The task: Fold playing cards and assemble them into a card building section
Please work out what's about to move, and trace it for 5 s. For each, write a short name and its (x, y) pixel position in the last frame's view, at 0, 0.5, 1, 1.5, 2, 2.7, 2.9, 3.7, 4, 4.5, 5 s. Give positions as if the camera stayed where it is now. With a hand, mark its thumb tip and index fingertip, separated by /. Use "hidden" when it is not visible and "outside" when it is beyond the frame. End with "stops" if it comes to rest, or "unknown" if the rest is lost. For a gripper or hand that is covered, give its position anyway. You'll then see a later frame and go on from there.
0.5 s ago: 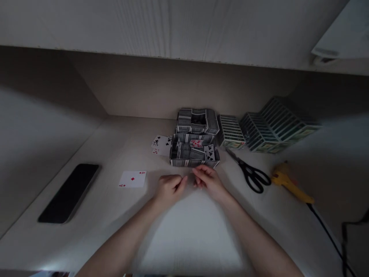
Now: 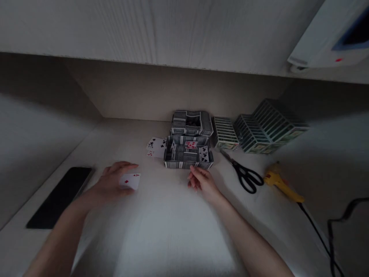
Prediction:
ace of diamonds card: (129, 182) (148, 192) (174, 191) (175, 186) (175, 182) (177, 179) (177, 180) (179, 180) stops
left hand: (134, 188)/(140, 168) (153, 185)/(148, 190) (180, 179)/(180, 178) (178, 176)/(176, 172) (177, 195)/(178, 168) (179, 184)/(179, 171) (179, 182)/(179, 174) (180, 178)/(181, 172) (180, 179)/(180, 178) (181, 180)/(181, 182) (181, 181)/(178, 185)
right hand: (194, 167)/(191, 178) (186, 178)/(186, 182) (181, 190)/(181, 179) (176, 206)/(182, 167) (180, 195)/(183, 169) (181, 184)/(184, 177) (182, 182)/(185, 179) (180, 183)/(181, 183) (182, 180)/(181, 179) (182, 179)/(184, 183) (182, 179)/(184, 185)

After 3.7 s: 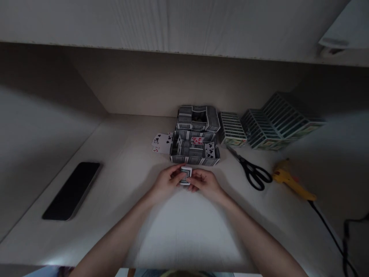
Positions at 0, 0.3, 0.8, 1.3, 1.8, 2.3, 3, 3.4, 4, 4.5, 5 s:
left hand: (186, 174)/(187, 167) (187, 175)/(186, 174) (187, 176)/(187, 177) (187, 177)/(184, 180) (187, 178)/(183, 181) (187, 178)/(183, 181) (186, 177)/(181, 182) (187, 179)/(179, 182) (188, 178)/(181, 182) (187, 172)/(186, 178) (186, 172)/(184, 179)

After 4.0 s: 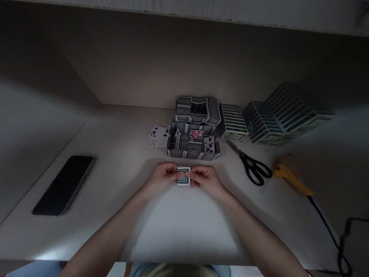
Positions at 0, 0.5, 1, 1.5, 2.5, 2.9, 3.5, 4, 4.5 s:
ace of diamonds card: (183, 176) (185, 176) (185, 177) (185, 178) (184, 176) (185, 175) (186, 172) (187, 171) (188, 170)
left hand: (185, 173)/(178, 177) (184, 167)/(183, 174) (183, 168)/(181, 175) (183, 168)/(176, 178) (181, 167)/(178, 177) (184, 169)/(184, 178) (183, 169)/(182, 179) (184, 169)/(182, 181) (186, 171)/(183, 181)
right hand: (187, 173)/(188, 179) (189, 172)/(189, 178) (189, 173)/(190, 179) (188, 175)/(192, 181) (188, 173)/(191, 179) (190, 172)/(192, 177) (192, 170)/(192, 174) stops

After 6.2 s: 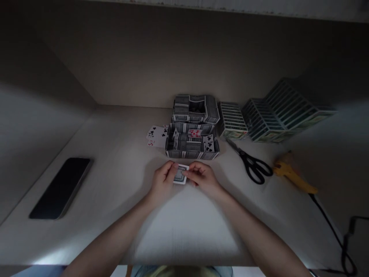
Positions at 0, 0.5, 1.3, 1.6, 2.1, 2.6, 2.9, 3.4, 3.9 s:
ace of diamonds card: (181, 174) (182, 179) (188, 186) (186, 185) (186, 183) (186, 176) stops
small pile of playing cards: (156, 137) (156, 137) (156, 137) (156, 137) (156, 137) (156, 137) (159, 134) (160, 135) (154, 156)
left hand: (178, 166)/(178, 174) (181, 168)/(177, 180) (188, 179)/(184, 188) (188, 178)/(172, 186) (185, 175)/(173, 184) (146, 151)/(155, 161) (162, 134)/(163, 124) (162, 129)/(163, 129) (152, 148)/(154, 144)
right hand: (183, 173)/(188, 174) (182, 179)/(185, 180) (187, 171)/(191, 178) (187, 172)/(194, 180) (188, 169)/(195, 178) (193, 166)/(192, 166) stops

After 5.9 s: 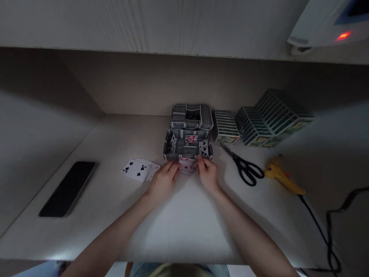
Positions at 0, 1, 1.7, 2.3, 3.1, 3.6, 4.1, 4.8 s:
four of clubs card: (135, 169) (149, 170) (169, 171) (182, 175) (175, 175) (173, 171) stops
left hand: (178, 172)/(181, 168) (154, 179)/(153, 171) (167, 183)/(173, 182) unknown
right hand: (199, 158)/(195, 167) (199, 157)/(195, 168) (193, 164)/(192, 175) (186, 170)/(185, 168) (180, 177)/(176, 179) (176, 183)/(178, 175) (178, 178)/(180, 174) (178, 176)/(181, 174)

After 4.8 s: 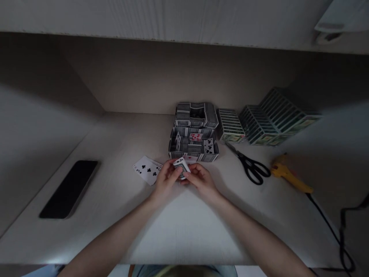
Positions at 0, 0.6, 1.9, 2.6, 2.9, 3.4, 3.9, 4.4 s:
four of clubs card: (182, 168) (182, 171) (183, 174) stops
left hand: (181, 168)/(179, 162) (182, 170)/(183, 168) (183, 172)/(185, 170) (184, 172)/(184, 173) (184, 172)/(184, 173) stops

